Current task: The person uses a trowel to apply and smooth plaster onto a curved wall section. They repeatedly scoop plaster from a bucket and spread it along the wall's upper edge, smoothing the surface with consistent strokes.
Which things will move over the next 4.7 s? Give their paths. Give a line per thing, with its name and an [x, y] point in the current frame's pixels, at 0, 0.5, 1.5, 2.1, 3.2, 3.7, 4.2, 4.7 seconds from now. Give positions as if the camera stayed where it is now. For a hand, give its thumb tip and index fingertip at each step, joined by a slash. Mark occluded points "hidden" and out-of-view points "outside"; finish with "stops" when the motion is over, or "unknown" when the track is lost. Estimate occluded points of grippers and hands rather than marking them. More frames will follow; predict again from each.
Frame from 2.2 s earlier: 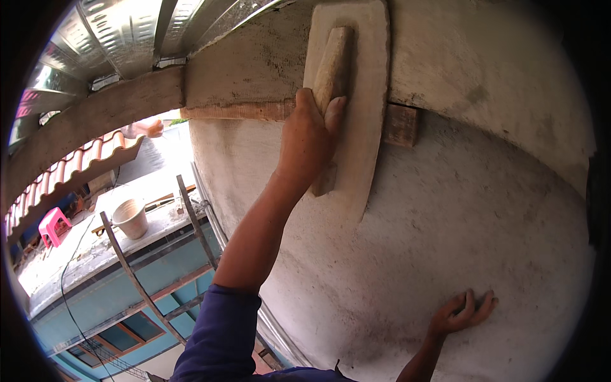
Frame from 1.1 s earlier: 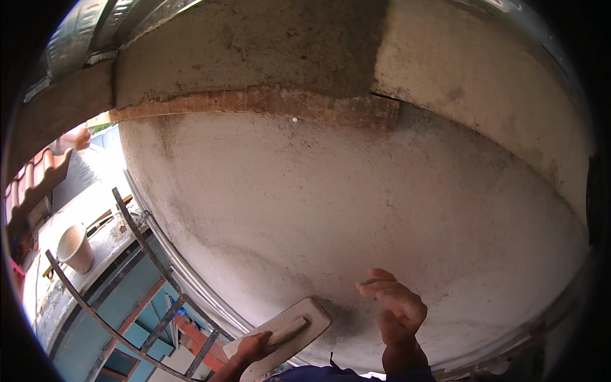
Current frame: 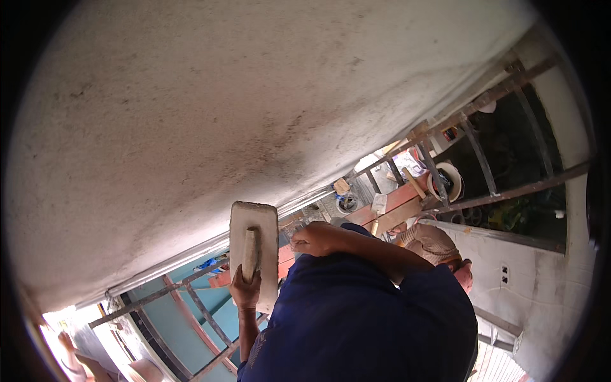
wooden-handled plastering trowel: [253, 256] [197, 266] [208, 205] [217, 209] [178, 256] [208, 259] [247, 252] [199, 257]
white plastic bucket with wire handle: [145, 371] [145, 371] [145, 371] [135, 371] [186, 306] [206, 278] [213, 267] [219, 276]
left hand: [258, 272]/[241, 263] [213, 266]/[207, 270] [143, 359]/[140, 369] [152, 365]/[147, 366] [213, 324]/[208, 324] [228, 306]/[225, 304] [237, 300]/[234, 299] [239, 300]/[233, 297]
right hand: [295, 250]/[297, 247] [262, 272]/[231, 259] [227, 193]/[221, 180] [235, 185]/[232, 175] [179, 254]/[168, 237] [200, 250]/[199, 237] [244, 257]/[229, 251] [261, 257]/[212, 226]

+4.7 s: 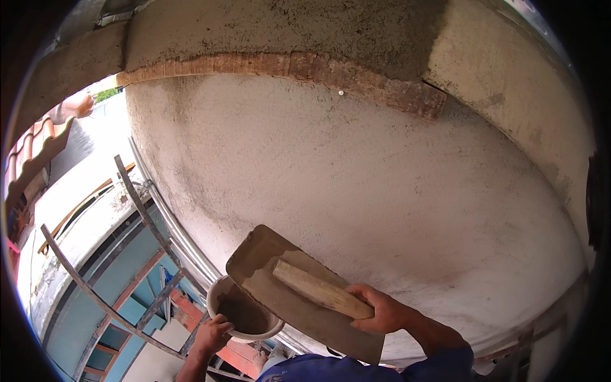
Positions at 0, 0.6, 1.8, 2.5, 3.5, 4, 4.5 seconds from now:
wooden-handled plastering trowel: [311, 291] [440, 122] [438, 107] [422, 181] [312, 310] [425, 171] [404, 120]
white plastic bucket with wire handle: [244, 309] [269, 319] [267, 312] [260, 307] [264, 301] [258, 306] [269, 307]
left hand: [231, 335]/[233, 329] [254, 339]/[255, 333] [252, 330]/[253, 323] [246, 328]/[246, 322] [246, 330]/[248, 325] [241, 328]/[242, 322] [252, 326]/[254, 320]
right hand: [351, 325]/[344, 288] [445, 173]/[456, 131] [437, 149]/[456, 108] [418, 235]/[435, 203] [324, 314]/[304, 302] [444, 249]/[471, 203] [398, 148]/[430, 116]

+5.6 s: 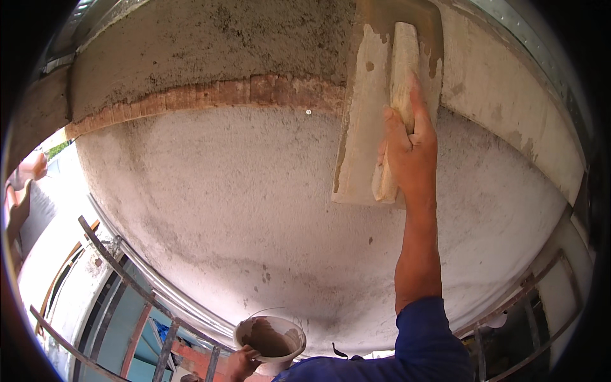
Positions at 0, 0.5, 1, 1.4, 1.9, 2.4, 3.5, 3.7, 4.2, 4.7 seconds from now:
wooden-handled plastering trowel: [389, 100] [394, 113] [394, 102] [379, 95] [352, 81] [332, 86] [386, 130] [381, 166] [413, 138] [422, 103]
right hand: [390, 123]/[407, 89] [392, 128]/[412, 94] [389, 115]/[411, 82] [375, 101]/[399, 68] [341, 92]/[356, 50] [330, 102]/[334, 60] [392, 179]/[398, 142] [383, 206]/[384, 173] [412, 164]/[426, 128] [424, 112]/[438, 84]

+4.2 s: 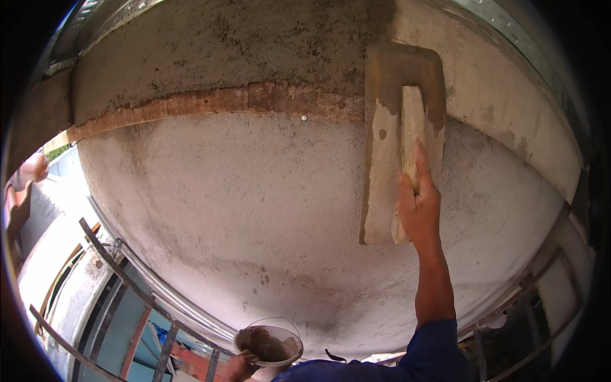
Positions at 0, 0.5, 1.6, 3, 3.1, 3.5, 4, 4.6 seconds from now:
wooden-handled plastering trowel: [405, 143] [413, 109] [405, 258] [355, 244] [352, 250] [349, 265] [356, 273] [372, 126]
white plastic bucket with wire handle: [268, 350] [270, 349] [293, 348] [276, 355] [277, 354] [278, 353] [280, 353] [275, 348]
left hand: [263, 367]/[258, 361] [264, 366]/[260, 359] [286, 370]/[282, 364] [274, 376]/[270, 371] [276, 375]/[271, 370] [278, 375]/[273, 370] [280, 375]/[274, 370] [275, 372]/[272, 367]
right hand: [405, 168]/[417, 134] [415, 118]/[429, 90] [394, 290]/[408, 273] [347, 283]/[356, 262] [345, 287]/[354, 267] [345, 299]/[351, 283] [350, 306]/[357, 286] [419, 186]/[411, 136]

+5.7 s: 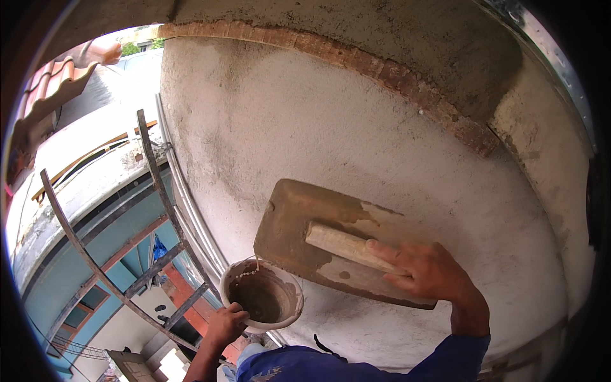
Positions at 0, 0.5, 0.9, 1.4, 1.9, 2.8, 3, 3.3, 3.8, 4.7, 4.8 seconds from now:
wooden-handled plastering trowel: [348, 248] [471, 79] [464, 88] [451, 80] [445, 74] [469, 72] [462, 81] [470, 69] [472, 71] [420, 64] [422, 56]
left hand: [245, 324]/[247, 318] [250, 324]/[250, 318] [253, 323]/[253, 318] [251, 324]/[251, 318] [250, 322]/[250, 316] [254, 322]/[253, 316] [253, 323]/[252, 317] [254, 321]/[253, 317] [260, 320]/[259, 315] stops
right hand: [391, 278]/[373, 243] [490, 93]/[482, 55] [484, 110]/[480, 72] [474, 99]/[467, 62] [471, 94]/[461, 57] [486, 91]/[477, 51] [477, 98]/[469, 57] [483, 87]/[475, 46] [487, 91]/[479, 52] [440, 68]/[425, 38] [447, 62]/[433, 32]

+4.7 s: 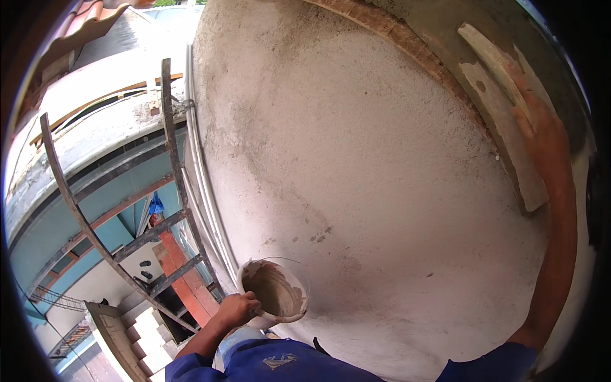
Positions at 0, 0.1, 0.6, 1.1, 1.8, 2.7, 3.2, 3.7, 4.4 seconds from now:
wooden-handled plastering trowel: [501, 95] [504, 88] [562, 197] [445, 265] [333, 280] [356, 360] outside outside outside
white plastic bucket with wire handle: [272, 292] [273, 291] [275, 295] [275, 301] [262, 324] [304, 327] [322, 341] [323, 343] [328, 350]
left hand: [256, 314]/[257, 309] [258, 315]/[258, 309] [261, 316]/[260, 312] [270, 320]/[265, 318] [268, 343]/[267, 340] [279, 341]/[286, 338] [299, 342]/[303, 341] [303, 337]/[308, 336] [313, 339]/[317, 339]
right hand: [519, 108]/[514, 74] [526, 106]/[522, 71] [568, 230]/[580, 204] [445, 301]/[465, 270] [348, 287]/[341, 262] [360, 367]/[364, 347] outside/[349, 381] outside outside

